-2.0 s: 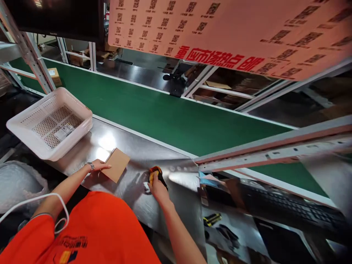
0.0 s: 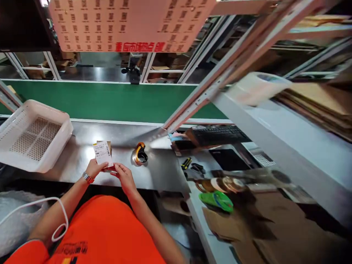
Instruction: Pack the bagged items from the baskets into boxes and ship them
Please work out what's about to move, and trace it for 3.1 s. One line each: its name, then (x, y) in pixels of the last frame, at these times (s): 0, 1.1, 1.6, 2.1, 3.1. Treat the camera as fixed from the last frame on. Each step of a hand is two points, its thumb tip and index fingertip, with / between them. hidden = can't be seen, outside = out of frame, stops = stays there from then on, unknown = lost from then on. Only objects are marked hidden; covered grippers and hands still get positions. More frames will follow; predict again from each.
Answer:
white shipping label: hidden (155, 202) (162, 214) (162, 210) (104, 153)
right hand: (114, 164)/(110, 165) (155, 209)/(148, 207) unknown

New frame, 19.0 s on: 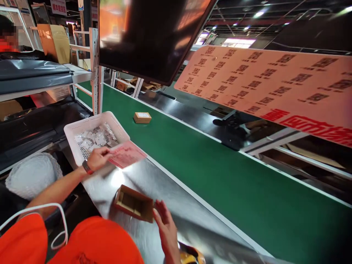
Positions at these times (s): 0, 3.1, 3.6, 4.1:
pink printed card: (127, 154) (120, 199) hidden hidden
bunch of small bagged items: (96, 139) (105, 134) (135, 201) (133, 204)
left hand: (106, 148)/(106, 149) (103, 142)/(103, 136) (126, 202)/(130, 203) (123, 207)/(126, 202)
right hand: (152, 209)/(157, 199) (112, 137)/(111, 130) (137, 209)/(137, 202) (134, 212)/(132, 191)

